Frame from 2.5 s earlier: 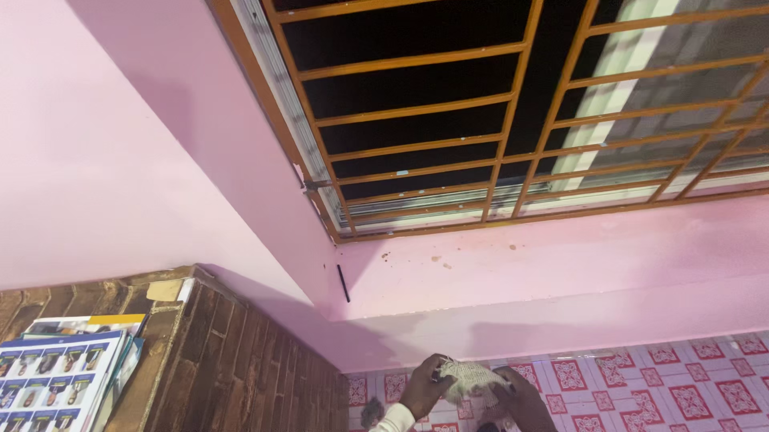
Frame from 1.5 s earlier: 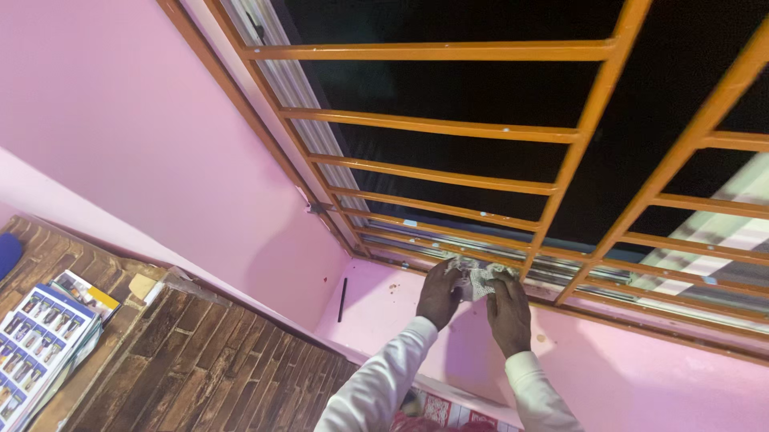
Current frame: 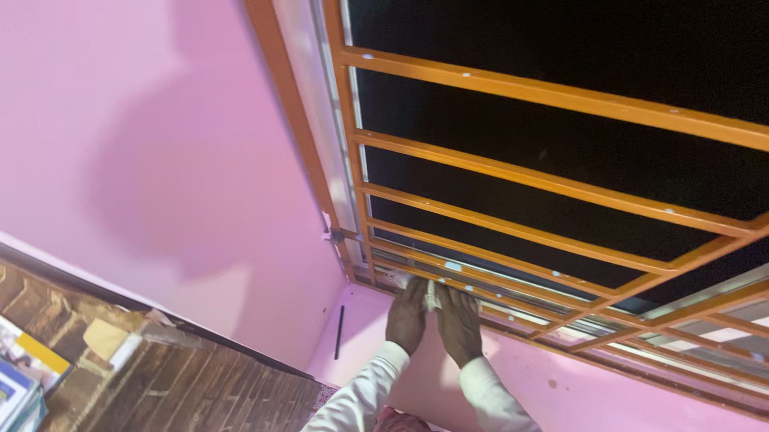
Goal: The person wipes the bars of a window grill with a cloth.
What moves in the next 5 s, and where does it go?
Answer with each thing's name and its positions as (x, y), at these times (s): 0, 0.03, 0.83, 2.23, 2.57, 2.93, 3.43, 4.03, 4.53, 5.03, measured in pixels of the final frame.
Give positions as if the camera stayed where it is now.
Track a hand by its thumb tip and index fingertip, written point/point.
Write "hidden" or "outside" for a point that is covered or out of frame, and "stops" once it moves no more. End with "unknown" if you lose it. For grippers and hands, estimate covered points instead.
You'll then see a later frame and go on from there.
white woven cloth: (431, 295) (438, 297) (471, 304) (366, 276) (378, 278) (384, 276) (458, 299) (484, 305) (431, 283) (394, 255)
left hand: (418, 306)/(424, 276) (424, 309)/(430, 278) (452, 315)/(469, 294) (359, 289)/(356, 273) (373, 295)/(368, 278) (381, 286)/(384, 268) (448, 310)/(458, 288) (472, 315)/(482, 296) (414, 291)/(424, 276) (382, 267)/(390, 246)
right hand: (437, 309)/(439, 277) (444, 311)/(446, 280) (479, 323)/(484, 292) (371, 292)/(363, 275) (386, 296)/(383, 274) (392, 286)/(392, 258) (465, 312)/(471, 282) (489, 320)/(493, 289) (434, 303)/(438, 270) (410, 272)/(400, 251)

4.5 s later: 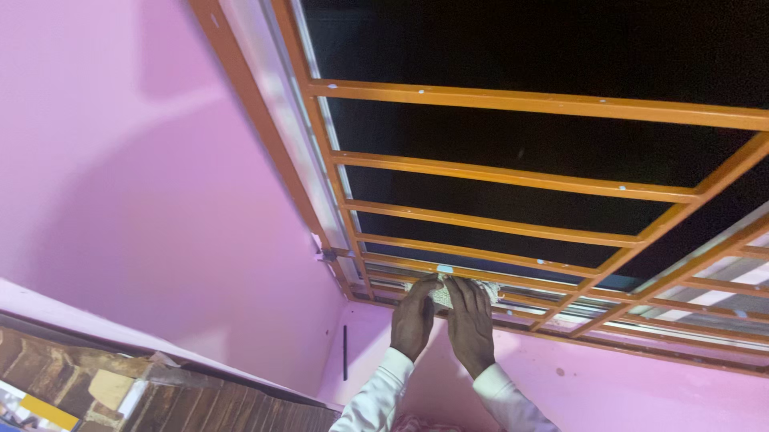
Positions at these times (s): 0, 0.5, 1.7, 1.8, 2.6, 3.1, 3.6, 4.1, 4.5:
white woven cloth: (445, 292) (405, 269) (504, 284) (502, 283) (411, 259) (403, 258) (517, 262) (528, 269) (477, 259)
left hand: (429, 302)/(437, 286) (394, 282)/(399, 260) (495, 302)/(509, 270) (492, 300)/(504, 269) (389, 271)/(399, 248) (395, 273)/(397, 237) (505, 285)/(514, 243) (516, 296)/(527, 252) (460, 278)/(474, 242)
right hand: (449, 311)/(449, 278) (423, 283)/(410, 263) (519, 312)/(515, 281) (514, 308)/(511, 279) (435, 286)/(420, 262) (420, 281)/(407, 251) (526, 290)/(522, 258) (533, 299)/(534, 265) (485, 288)/(482, 258)

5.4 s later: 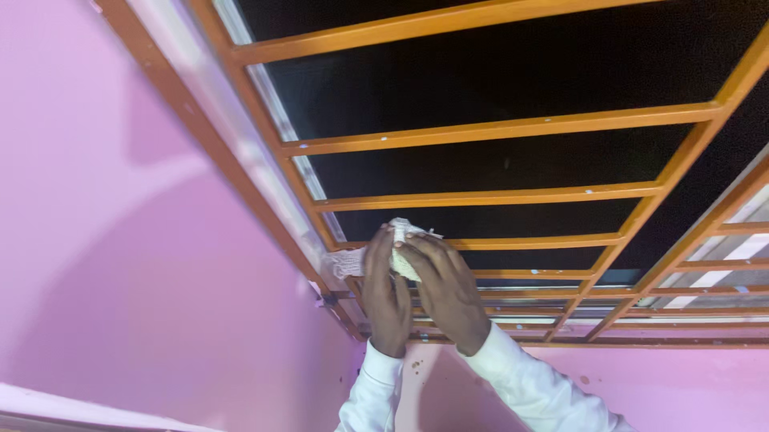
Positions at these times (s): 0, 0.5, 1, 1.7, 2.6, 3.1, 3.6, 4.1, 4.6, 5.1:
white woven cloth: (402, 251) (508, 252) (540, 255) (533, 298) (521, 302) (575, 306) (597, 296) (557, 318) (565, 317) (566, 307)
left hand: (394, 269)/(389, 230) (486, 277)/(502, 227) (528, 273)/(532, 232) (514, 312)/(530, 294) (511, 320)/(521, 298) (576, 321)/(560, 281) (588, 306)/(579, 266) (529, 339)/(555, 299) (543, 347)/(559, 317) (549, 314)/(550, 289)
right hand: (420, 272)/(404, 244) (518, 275)/(508, 249) (549, 263)/(562, 246) (540, 307)/(550, 291) (538, 326)/(535, 294) (592, 316)/(598, 289) (594, 305)/(610, 289) (555, 328)/(566, 307) (557, 334)/(577, 313) (568, 328)/(584, 308)

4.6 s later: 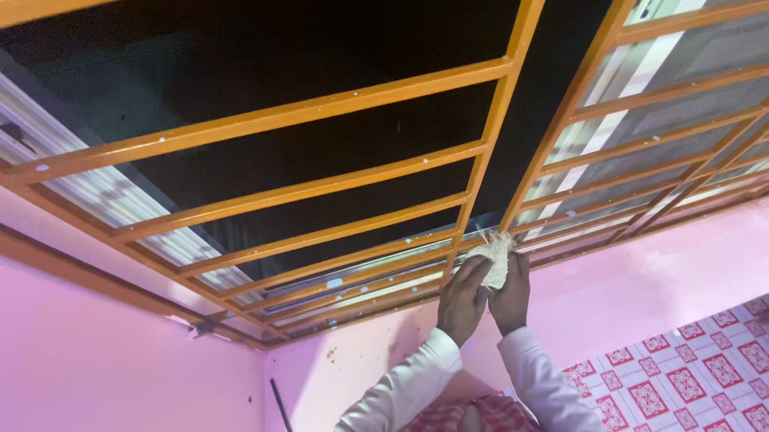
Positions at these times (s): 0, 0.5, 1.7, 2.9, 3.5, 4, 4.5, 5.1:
white woven cloth: (491, 259) (491, 250) (572, 266) (525, 273) (490, 271) (538, 261) (627, 243) (740, 205)
left hand: (480, 291)/(487, 260) (479, 260)/(475, 238) (557, 284)/(548, 272) (522, 294)/(511, 276) (497, 290)/(483, 271) (521, 266)/(492, 259) (602, 247)/(599, 242) (737, 218)/(727, 195)
right hand: (489, 275)/(500, 253) (495, 268)/(504, 247) (599, 273)/(601, 255) (539, 278)/(545, 252) (506, 282)/(507, 253) (571, 281)/(567, 252) (655, 255)/(658, 232) (730, 214)/(750, 200)

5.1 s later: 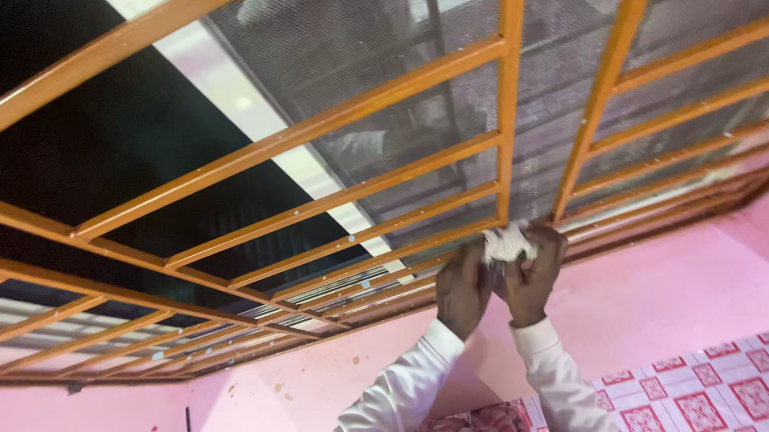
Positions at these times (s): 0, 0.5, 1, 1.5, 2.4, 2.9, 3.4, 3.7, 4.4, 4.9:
white woven cloth: (507, 245) (497, 267) (405, 287) (278, 331) (340, 279) (463, 238) (472, 250) (443, 208) (249, 291) (296, 277)
left hand: (494, 263)/(483, 239) (489, 290)/(484, 267) (396, 308)/(389, 275) (277, 353)/(270, 329) (343, 295)/(317, 261) (452, 248)/(434, 210) (457, 265)/(444, 225) (421, 236)/(398, 191) (262, 315)/(226, 278) (310, 308)/(274, 264)
right hand: (511, 250)/(525, 235) (507, 282)/(516, 259) (418, 296)/(412, 265) (287, 345)/(273, 315) (379, 294)/(350, 258) (476, 246)/(478, 222) (481, 252)/(484, 226) (466, 218)/(479, 198) (272, 309)/(242, 276) (325, 293)/(293, 260)

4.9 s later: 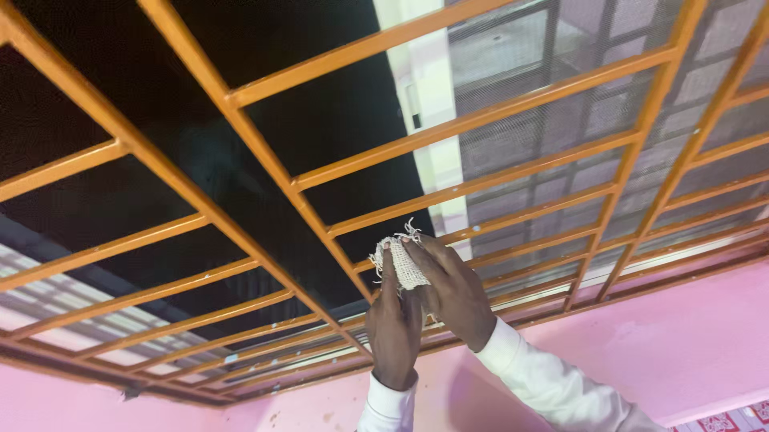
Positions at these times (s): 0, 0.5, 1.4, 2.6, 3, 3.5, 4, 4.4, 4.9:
white woven cloth: (402, 262) (522, 221) (530, 188) (398, 225) (548, 182) (555, 194) (537, 277) (537, 266) (551, 298)
left hand: (408, 295)/(382, 249) (523, 254)/(504, 205) (517, 218)/(515, 164) (400, 254)/(378, 206) (537, 208)/(537, 151) (545, 220)/(536, 176) (537, 301)/(528, 268) (542, 291)/(530, 260) (548, 311)/(546, 284)
right hand: (428, 280)/(410, 241) (541, 244)/(533, 203) (542, 217)/(541, 164) (419, 242)/(402, 204) (557, 211)/(563, 158) (579, 202)/(578, 163) (556, 292)/(551, 260) (556, 290)/(552, 261) (555, 314)/(561, 288)

